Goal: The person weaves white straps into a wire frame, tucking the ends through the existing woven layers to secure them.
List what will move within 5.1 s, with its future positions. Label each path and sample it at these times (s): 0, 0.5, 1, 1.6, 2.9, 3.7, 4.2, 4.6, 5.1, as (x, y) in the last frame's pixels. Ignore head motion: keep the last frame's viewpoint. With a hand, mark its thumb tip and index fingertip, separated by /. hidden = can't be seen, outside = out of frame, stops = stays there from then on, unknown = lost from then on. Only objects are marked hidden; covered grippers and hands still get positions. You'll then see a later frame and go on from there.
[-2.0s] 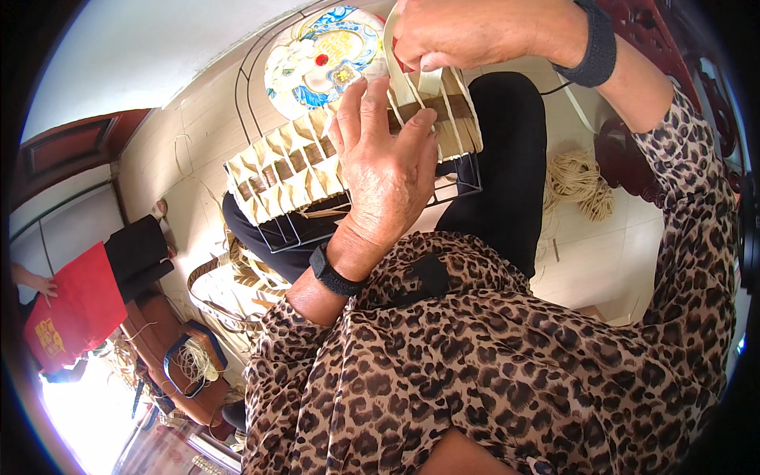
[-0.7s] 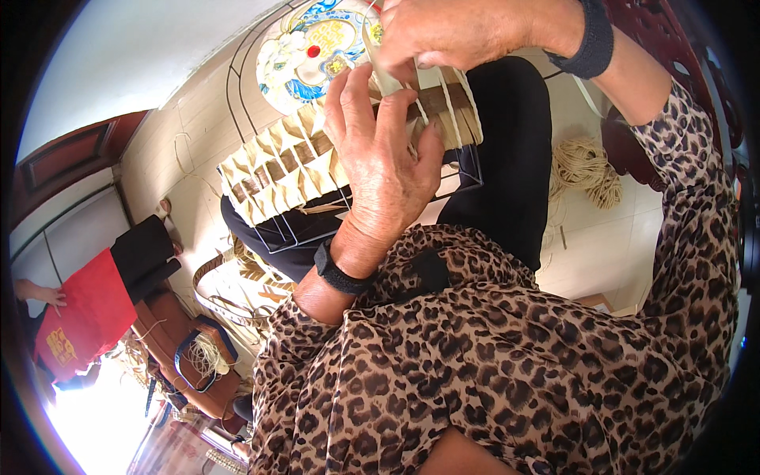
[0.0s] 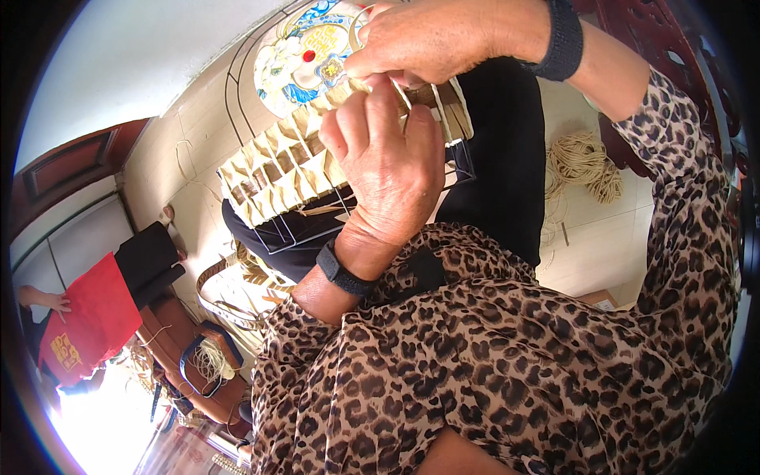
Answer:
wire basket frame with woven straps: (344, 145) (343, 139) (343, 139) (341, 125) (342, 133) (339, 136) (348, 126) stops
long white strap: (410, 95) (421, 83) (449, 136) (465, 161) (472, 175) (539, 79) (554, 120) (626, 70) (546, 167)
left hand: (431, 116)/(424, 101) (441, 146)/(442, 132) (469, 224)/(484, 207) (405, 100)/(395, 88) (463, 178)/(469, 160) (474, 234)/(511, 175) (504, 301)/(542, 286) (480, 183)/(501, 163) (510, 292)/(530, 294)
right hand: (399, 75)/(396, 67) (453, 70)/(474, 71) (470, 169)/(483, 189) (484, 196)/(491, 215) (486, 195)/(483, 167) (505, 235)/(500, 239) (483, 201)/(457, 178) (561, 255)/(553, 272) (519, 162)/(502, 135)

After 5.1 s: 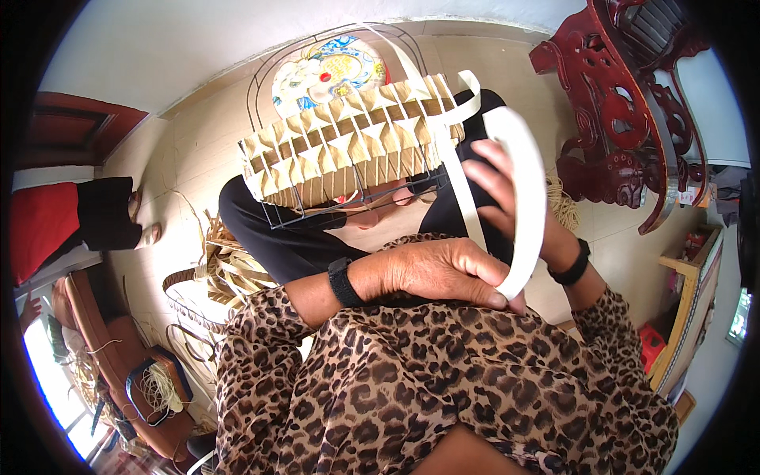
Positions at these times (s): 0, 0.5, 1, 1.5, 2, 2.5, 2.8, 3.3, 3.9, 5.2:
long white strap: (528, 178) (532, 259) (459, 109) (467, 101) (473, 106) (487, 162) (481, 199) (472, 183) (466, 142) (466, 127)
left hand: (504, 297)/(522, 299) (476, 213)/(478, 198) (394, 139)/(392, 115) (402, 135)/(382, 94) (398, 132)/(382, 97) (445, 170)/(455, 136) (449, 172)/(468, 150) (441, 156)/(453, 135) (436, 152)/(441, 145) (425, 118)/(424, 103)
right hand: (499, 189)/(486, 162) (578, 318)/(579, 315) (481, 123)/(479, 95) (464, 131)/(467, 129) (464, 147)/(466, 148) (520, 171)/(517, 161) (489, 211)/(490, 181) (505, 196)/(496, 188) (492, 135)/(495, 130) (483, 99)/(484, 97)

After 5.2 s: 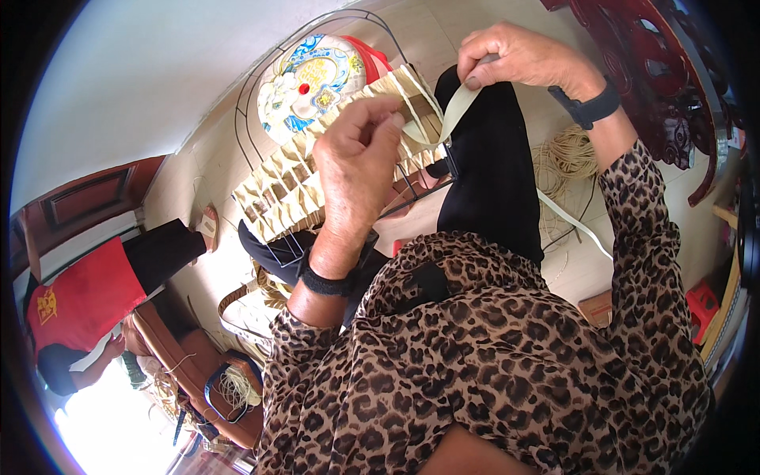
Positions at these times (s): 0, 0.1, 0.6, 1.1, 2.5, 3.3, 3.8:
long white strap: (457, 107) (449, 107) (418, 118) (419, 87) (437, 138) (428, 142) (445, 134)
left hand: (407, 112)/(403, 94) (426, 128)/(422, 118) (422, 98)/(405, 75) (426, 91)/(426, 81) (433, 145)/(424, 141) (428, 125)/(436, 134) (441, 112)/(443, 121)
right hand: (468, 70)/(472, 65) (461, 74)/(465, 68) (431, 91)/(425, 81) (446, 48)/(429, 42) (445, 146)/(441, 136) (439, 156)/(448, 149) (442, 157)/(460, 147)

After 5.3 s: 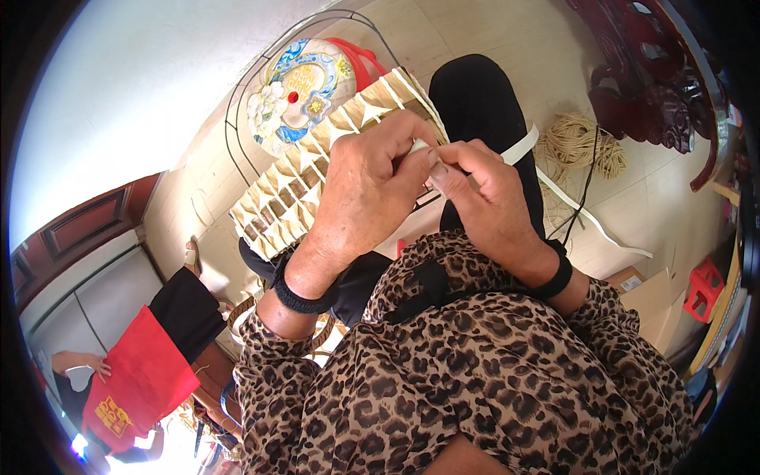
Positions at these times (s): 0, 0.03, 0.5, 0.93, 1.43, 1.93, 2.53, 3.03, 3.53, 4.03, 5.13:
long white strap: (423, 151) (425, 150) (439, 169) (439, 175) (431, 173) (437, 171) (425, 157) (433, 162) (430, 144) (445, 141) (389, 76)
left hand: (434, 143)/(432, 136) (436, 142)/(433, 135) (411, 104)/(416, 92) (419, 121)/(404, 103) (423, 128)/(409, 114) (415, 123)/(412, 103) (403, 94)/(397, 90) (402, 86)/(393, 86) (403, 68)/(398, 65) (384, 76)/(380, 73) (396, 111)/(378, 75)
right hand: (444, 160)/(442, 152) (447, 157)/(445, 152) (462, 141)/(467, 158) (458, 138)/(463, 157) (444, 129)/(452, 145) (459, 134)/(472, 152) (440, 121)/(452, 134) (438, 119)/(451, 123) (448, 122)/(461, 134) (420, 70)/(420, 55) (383, 47)/(389, 46)

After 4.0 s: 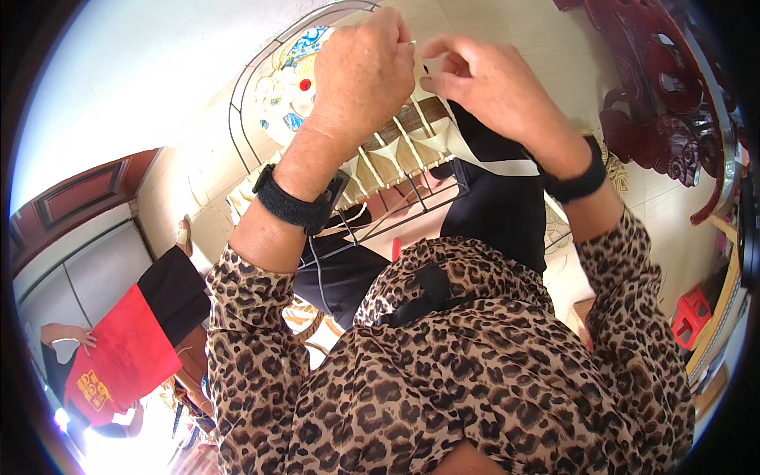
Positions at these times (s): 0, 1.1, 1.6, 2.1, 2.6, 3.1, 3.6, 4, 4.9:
long white strap: (457, 140) (407, 69) (402, 61) (404, 64) (401, 63) (412, 62) (409, 63) stops
left hand: (403, 68)/(399, 64) (410, 104)/(395, 66) (400, 51)/(401, 59) (388, 26)/(396, 33) (384, 29)/(390, 33) (396, 34)/(402, 41) stops
right hand: (440, 67)/(442, 51) (404, 39)/(410, 39) (413, 39)/(402, 48) (419, 51)/(416, 56) (413, 51)/(397, 54) (414, 46)/(409, 52) (415, 35)/(399, 36) (420, 26)/(403, 32) (425, 23)/(396, 28)

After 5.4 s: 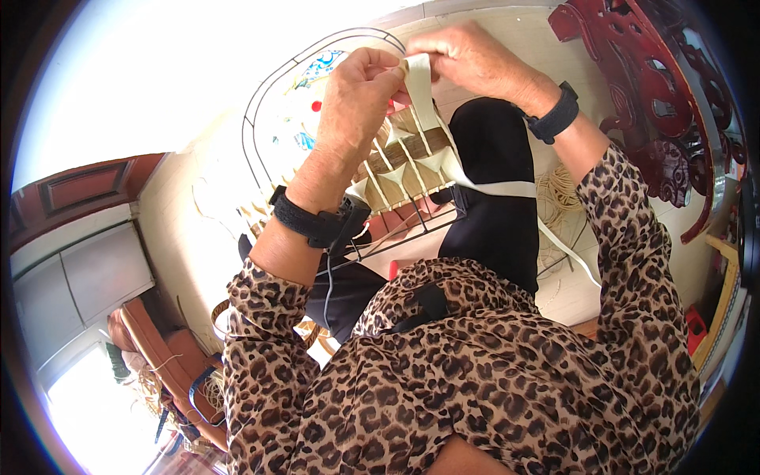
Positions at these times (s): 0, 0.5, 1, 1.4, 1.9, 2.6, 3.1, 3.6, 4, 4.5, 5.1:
long white strap: (420, 88) (393, 60) (439, 53) (507, 78) (425, 46) (467, 41) (459, 23) (418, 62) (419, 66) (418, 76) (416, 78)
left hand: (409, 56)/(415, 62) (372, 29)/(383, 15) (338, 39)/(346, 44) (401, 29)/(404, 38) (408, 58)/(411, 69) (360, 20)/(368, 30) (404, 103)/(396, 90) (410, 109)/(408, 106) (404, 130)/(404, 104) (406, 162)/(406, 101) (406, 159)/(407, 105)
right hand: (426, 60)/(420, 61) (414, 74)/(407, 66) (404, 92)/(415, 84) outside outside (362, 24)/(375, 27) (478, 64)/(474, 52) (425, 90)/(437, 86) (431, 83)/(445, 78) (444, 140)/(442, 129) (449, 131)/(450, 121)

